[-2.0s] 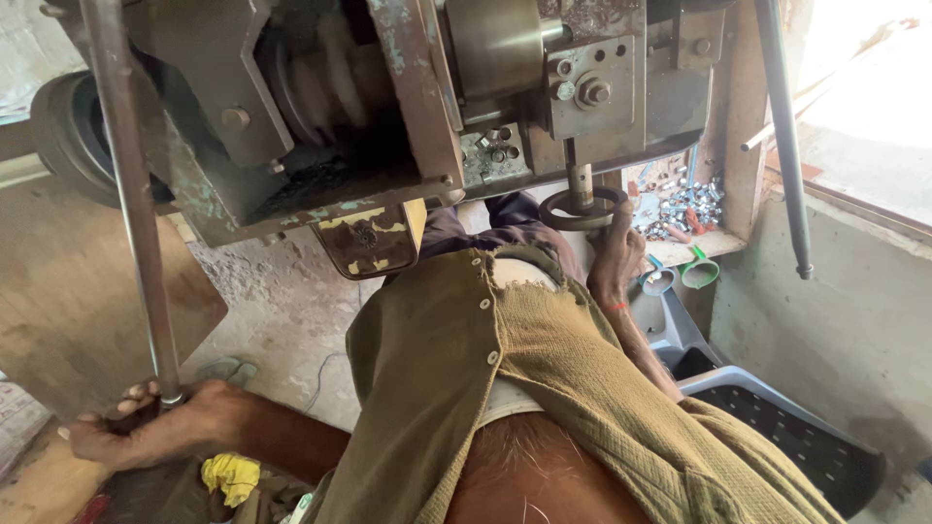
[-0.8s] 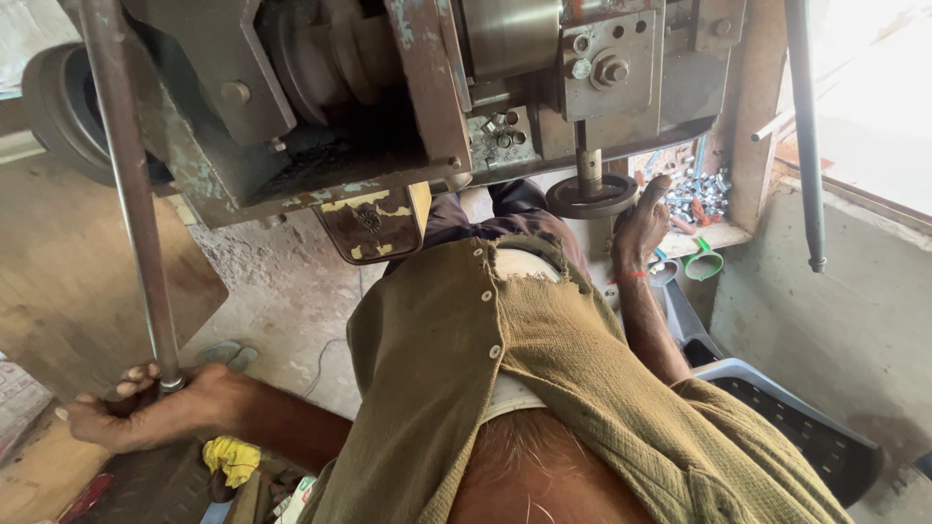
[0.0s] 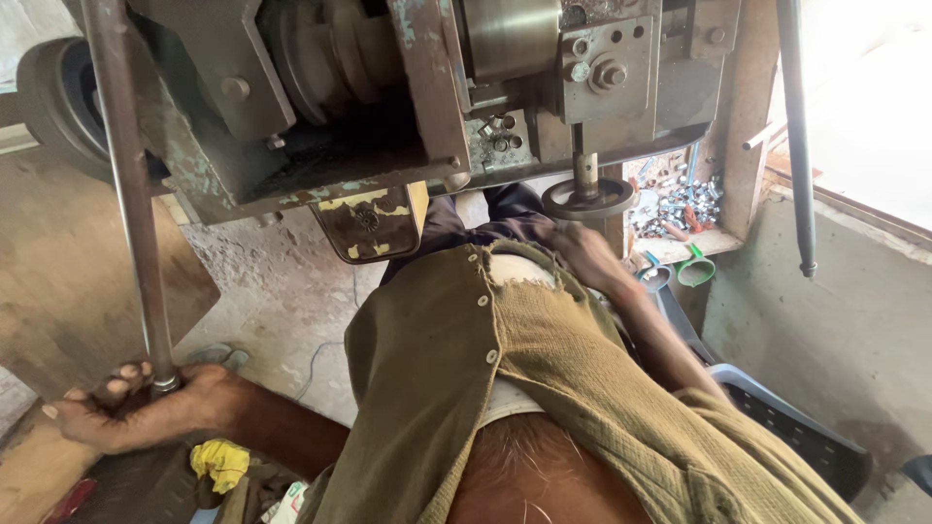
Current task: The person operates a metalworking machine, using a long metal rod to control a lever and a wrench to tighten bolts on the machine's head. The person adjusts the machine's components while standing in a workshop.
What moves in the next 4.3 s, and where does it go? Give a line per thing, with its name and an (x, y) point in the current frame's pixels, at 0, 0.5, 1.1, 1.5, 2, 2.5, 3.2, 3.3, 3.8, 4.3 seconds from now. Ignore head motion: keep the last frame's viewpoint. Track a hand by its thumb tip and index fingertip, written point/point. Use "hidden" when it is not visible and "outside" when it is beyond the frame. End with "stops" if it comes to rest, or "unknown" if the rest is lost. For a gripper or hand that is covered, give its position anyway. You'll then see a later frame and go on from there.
left hand: (55, 417)/(79, 392) (57, 420)/(85, 387) (59, 427)/(59, 388) (50, 426)/(77, 397) (64, 424)/(74, 387) (68, 421)/(61, 386) (43, 425)/(67, 396) (44, 420)/(71, 396) (49, 419)/(75, 394) (59, 414)/(54, 382)
right hand: (552, 233)/(548, 244) (552, 220)/(553, 225) (628, 194)/(591, 208) (656, 193)/(605, 207) (658, 184)/(618, 196) (612, 198)/(601, 201) (549, 223)/(542, 225) (596, 227)/(583, 226) (638, 196)/(596, 213) (661, 188)/(608, 218)

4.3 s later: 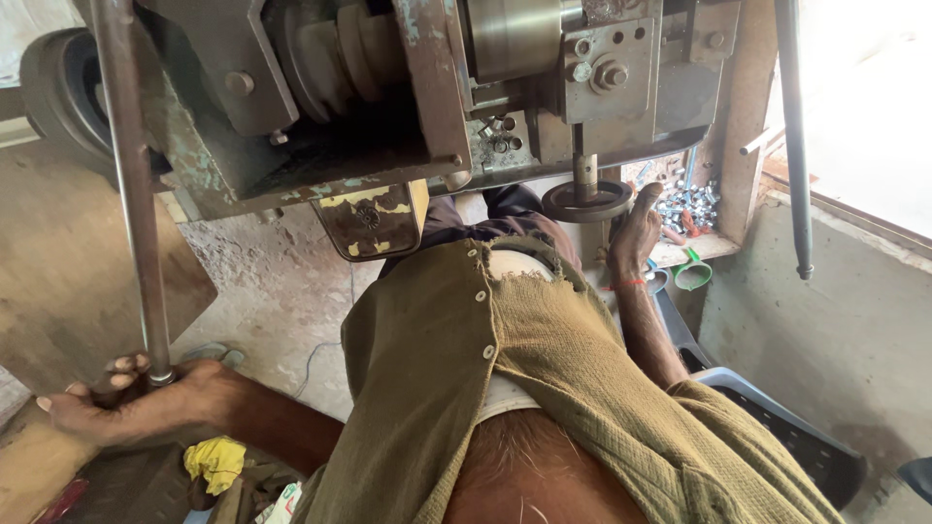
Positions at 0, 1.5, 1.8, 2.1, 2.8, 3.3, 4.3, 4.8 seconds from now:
left hand: (64, 411)/(58, 380) (62, 415)/(70, 383) (66, 414)/(61, 382) (62, 417)/(81, 385) (72, 414)/(94, 388) (80, 414)/(79, 386) (64, 419)/(75, 386) (67, 418)/(89, 391)
right hand: (663, 188)/(610, 219) (590, 230)/(581, 229) (545, 221)/(546, 215) (657, 195)/(607, 206) (645, 195)/(605, 205) (600, 226)/(585, 233) (559, 219)/(558, 212) (662, 187)/(609, 197)

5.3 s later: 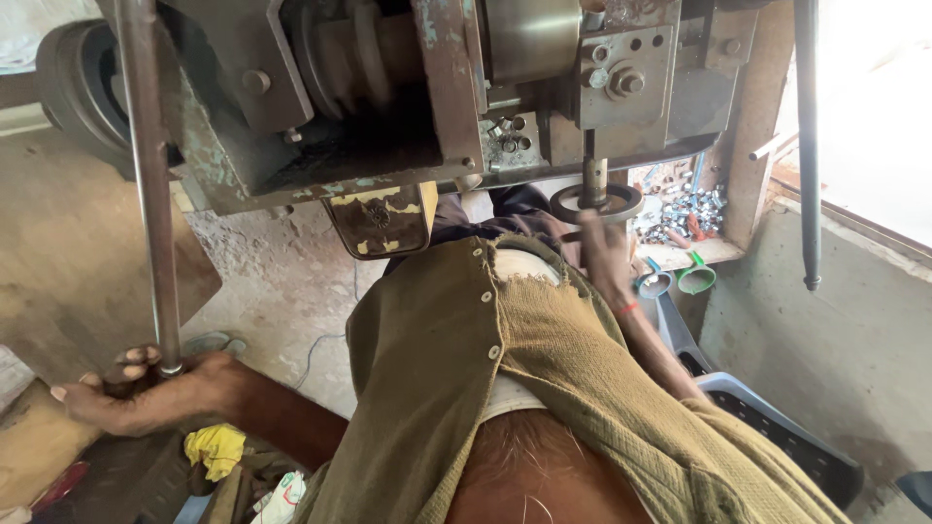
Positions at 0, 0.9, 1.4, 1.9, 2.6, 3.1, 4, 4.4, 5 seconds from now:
left hand: (67, 399)/(88, 377) (51, 417)/(80, 381) (62, 405)/(81, 379) (58, 407)/(78, 376) (69, 404)/(92, 373) (73, 399)/(77, 373) (58, 404)/(80, 379) (59, 402)/(85, 377) (73, 408)/(77, 373)
right hand: (590, 220)/(576, 231) (550, 211)/(549, 201) (565, 217)/(561, 214) (667, 194)/(613, 199) (565, 219)/(562, 231) (558, 221)/(539, 230) (566, 239)/(579, 226) (666, 195)/(608, 207) (604, 214)/(583, 228)

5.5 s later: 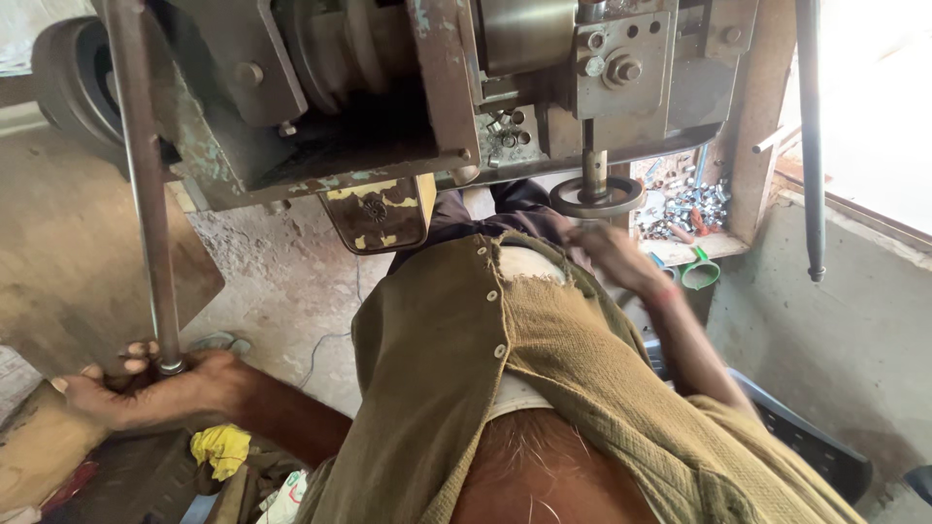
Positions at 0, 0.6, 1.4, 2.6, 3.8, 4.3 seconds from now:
right hand: (577, 235)/(568, 237) (612, 224)/(602, 217) (674, 191)/(621, 219) (552, 222)/(551, 232) (670, 185)/(617, 208) (673, 186)/(616, 200)

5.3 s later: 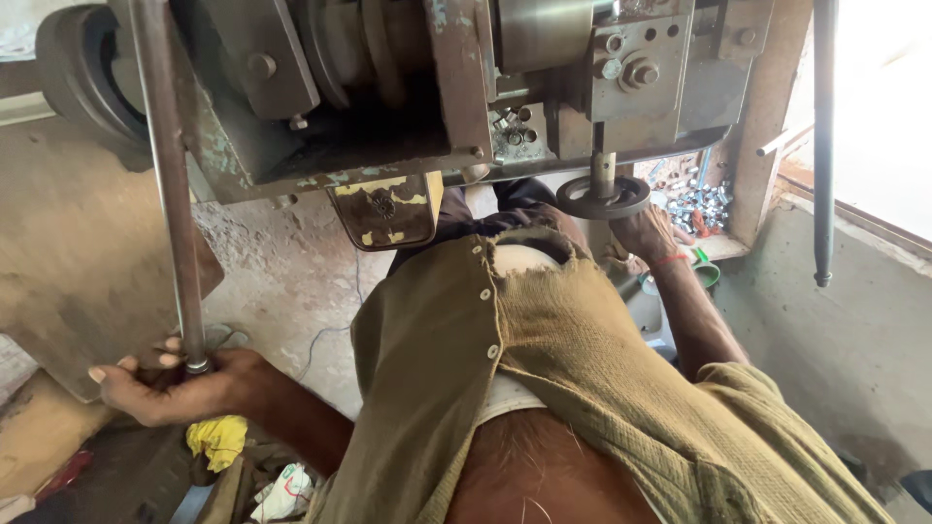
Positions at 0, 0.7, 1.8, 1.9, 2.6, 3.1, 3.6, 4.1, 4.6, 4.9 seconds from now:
left hand: (118, 388)/(101, 365) (76, 391)/(103, 369) (81, 384)/(108, 360) (82, 391)/(100, 363) (117, 391)/(92, 367) (73, 388)/(100, 364) (73, 392)/(99, 363) (76, 392)/(102, 367) (138, 379)/(91, 369) (92, 391)/(98, 367)
right hand: (606, 204)/(597, 194) (597, 218)/(584, 218) (616, 213)/(598, 228) (552, 212)/(557, 224) (593, 205)/(584, 199) (578, 210)/(573, 207) (677, 188)/(628, 185) (680, 181)/(632, 183) (623, 197)/(606, 200) (568, 222)/(565, 206)

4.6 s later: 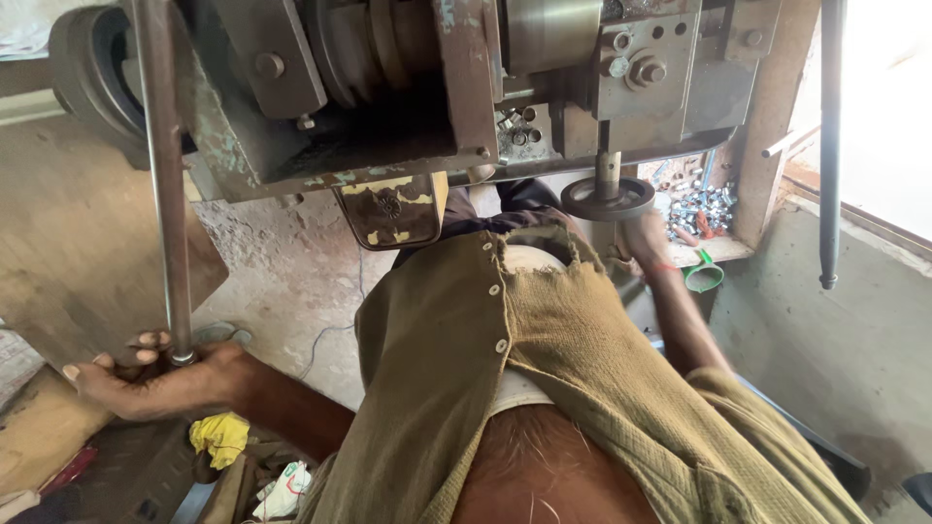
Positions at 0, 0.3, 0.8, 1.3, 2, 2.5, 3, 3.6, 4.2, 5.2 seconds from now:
left hand: (139, 373)/(93, 362) (94, 384)/(100, 361) (81, 379)/(106, 361) (79, 376)/(110, 357) (84, 380)/(105, 355) (90, 390)/(79, 355) (146, 373)/(111, 364) (82, 380)/(98, 356) (78, 384)/(99, 353) (128, 356)/(75, 354)
right hand: (625, 196)/(608, 199) (570, 221)/(567, 204) (623, 228)/(614, 211) (667, 195)/(624, 208) (689, 184)/(633, 204) (600, 205)/(596, 205) (595, 204)/(587, 199) (561, 213)/(566, 191) (682, 192)/(630, 197) (568, 202)/(564, 199)

